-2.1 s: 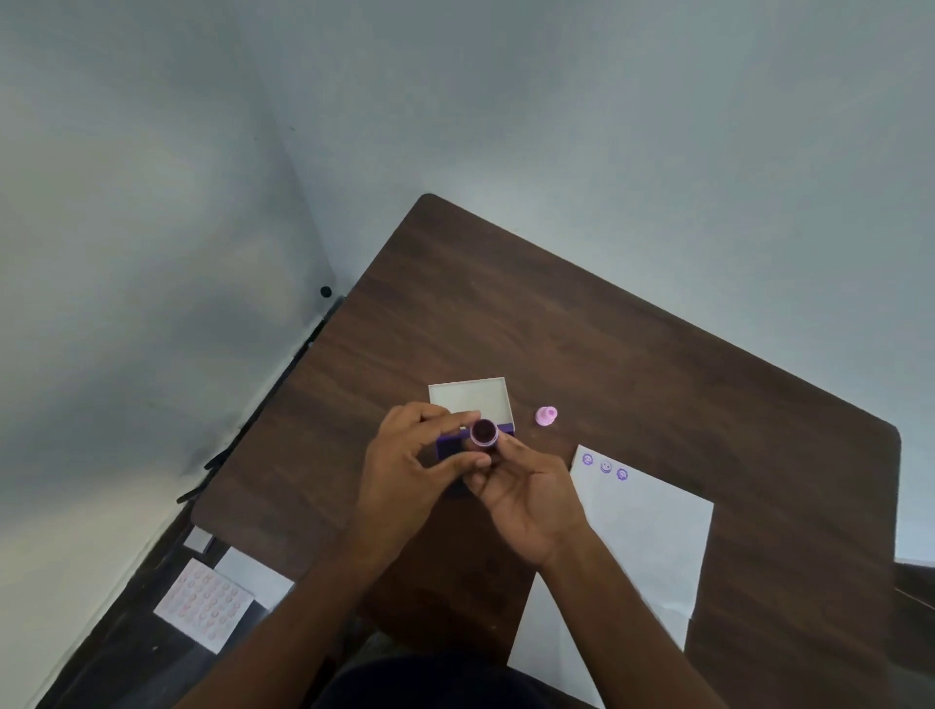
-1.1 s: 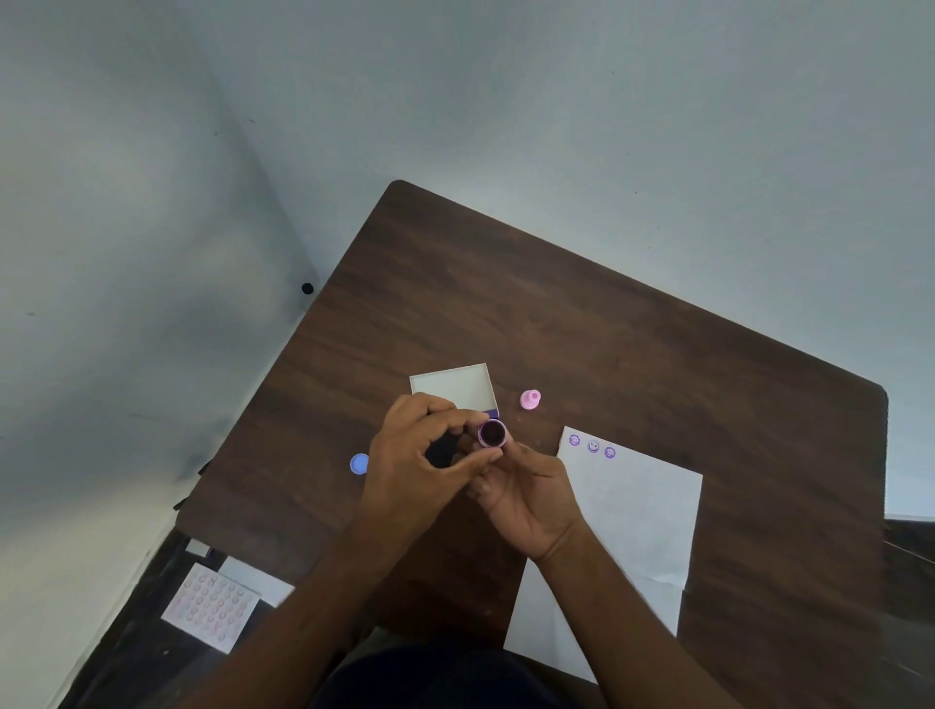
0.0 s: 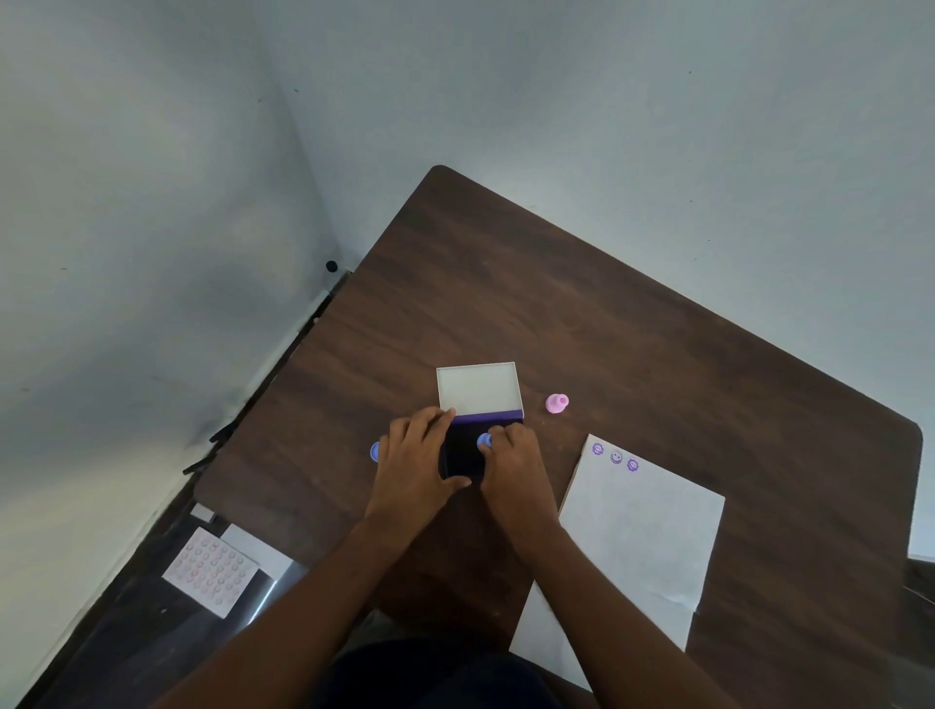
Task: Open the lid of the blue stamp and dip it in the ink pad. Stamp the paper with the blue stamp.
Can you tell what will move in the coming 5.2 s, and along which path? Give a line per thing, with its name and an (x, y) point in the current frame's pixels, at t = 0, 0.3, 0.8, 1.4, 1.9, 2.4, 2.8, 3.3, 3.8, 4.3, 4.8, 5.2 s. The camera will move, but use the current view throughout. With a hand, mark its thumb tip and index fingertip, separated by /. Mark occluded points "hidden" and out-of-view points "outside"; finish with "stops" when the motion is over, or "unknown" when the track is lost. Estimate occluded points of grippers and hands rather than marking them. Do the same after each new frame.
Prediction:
blue stamp: (485, 440) (485, 441) (483, 442) (482, 442) (482, 441) (482, 441) (483, 442) (487, 441) (650, 493) (656, 478) stops
left hand: (469, 480)/(443, 414) (469, 477)/(446, 413) (467, 480)/(445, 415) (467, 479)/(445, 416) (472, 478)/(455, 417) (473, 476)/(455, 416) (472, 477)/(454, 417) (473, 478)/(458, 415) (547, 489)/(544, 450) (635, 491)/(636, 444) (635, 493)/(643, 450) (632, 494)/(623, 456)
right hand: (475, 462)/(487, 433) (474, 465)/(488, 434) (475, 470)/(485, 433) (475, 471)/(485, 439) (473, 467)/(484, 434) (474, 474)/(484, 441) (472, 474)/(485, 438) (477, 461)/(487, 433) (637, 487)/(645, 497) (649, 472)/(651, 479) (647, 469)/(648, 477) (643, 468)/(651, 478)

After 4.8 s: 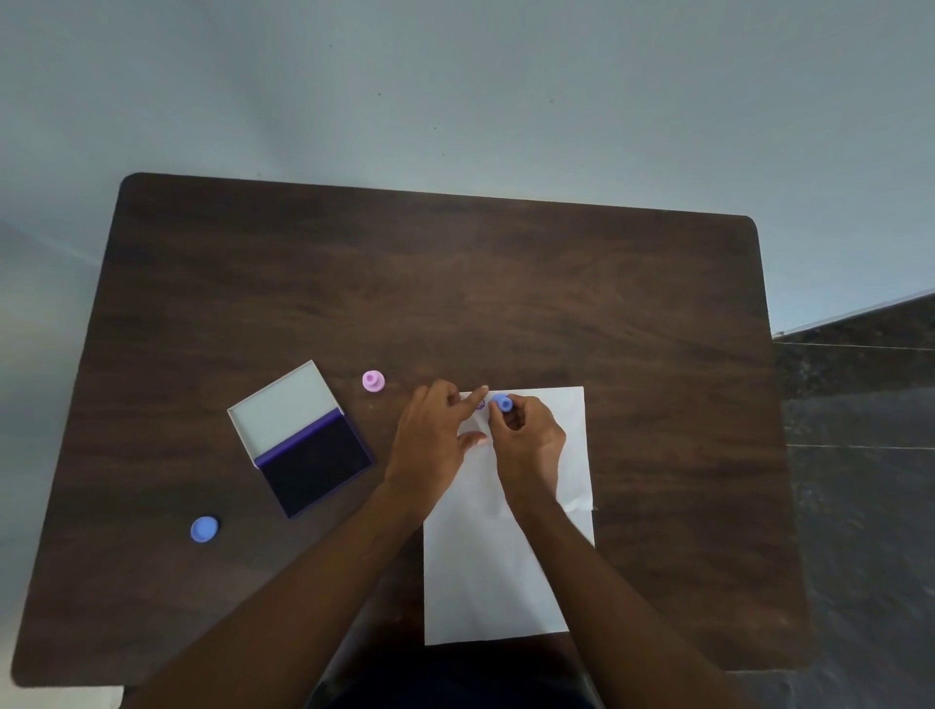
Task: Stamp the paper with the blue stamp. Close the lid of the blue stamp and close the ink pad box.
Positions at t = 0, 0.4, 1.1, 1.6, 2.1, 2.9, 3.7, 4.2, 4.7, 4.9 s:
blue stamp: (503, 403) (504, 401) (503, 401) (548, 414) (518, 422) (329, 484) (284, 508) (279, 510) (258, 516) (249, 522)
blue stamp lid: (205, 529) (205, 529) (205, 529) (205, 529) (205, 529) (205, 529) (213, 524) (204, 535) (205, 531) (233, 533)
left hand: (487, 430)/(480, 383) (487, 432)/(468, 396) (483, 440)/(468, 403) (484, 432)/(479, 382) (480, 426)/(463, 399) (246, 526)/(240, 505) (207, 529)/(191, 518) (205, 540)/(190, 530) (204, 548)/(195, 515) (236, 550)/(185, 505)
right hand: (493, 399)/(500, 405) (491, 399)/(503, 405) (487, 395)/(501, 400) (539, 407)/(541, 427) (514, 416)/(514, 426) (323, 481)/(333, 467) (281, 510)/(288, 494) (276, 509)/(284, 493) (258, 514)/(265, 504) (252, 518)/(256, 510)

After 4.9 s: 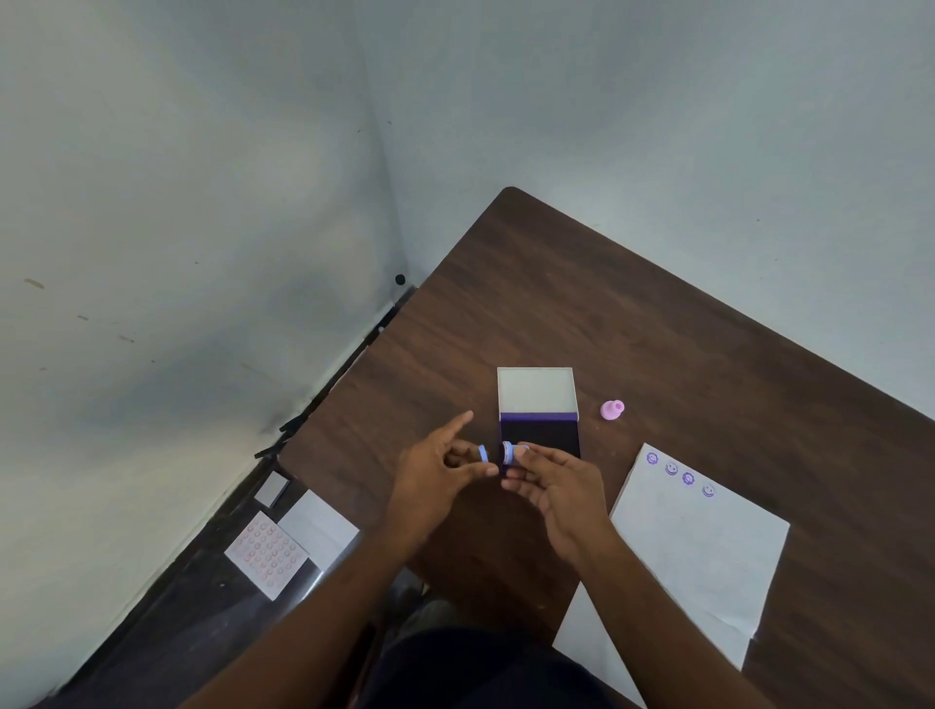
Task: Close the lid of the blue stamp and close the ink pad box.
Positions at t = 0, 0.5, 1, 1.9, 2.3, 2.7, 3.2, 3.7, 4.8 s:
blue stamp: (510, 453) (502, 452) (499, 454) (611, 437) (638, 426) stops
blue stamp lid: (484, 455) (494, 451) (493, 453) (594, 436) hidden hidden hidden hidden hidden
ink pad box with hinged lid: (538, 417) (538, 417) (538, 417) (538, 417) (538, 417) (538, 417) (538, 417) (537, 417) (546, 435)
left hand: (494, 466)/(475, 414) (498, 466)/(494, 439) (498, 465)/(495, 441) (577, 436)/(574, 438) (605, 435)/(596, 439) (602, 424)/(596, 430) (558, 403)/(553, 414) (491, 382)/(489, 373) (486, 413)/(501, 413)
right hand: (519, 451)/(516, 448) (512, 453)/(508, 449) (508, 453)/(504, 451) (603, 428)/(612, 435) (630, 422)/(636, 428) (619, 421)/(628, 428) (621, 421)/(631, 421) (567, 395)/(574, 375) (607, 421)/(598, 416)

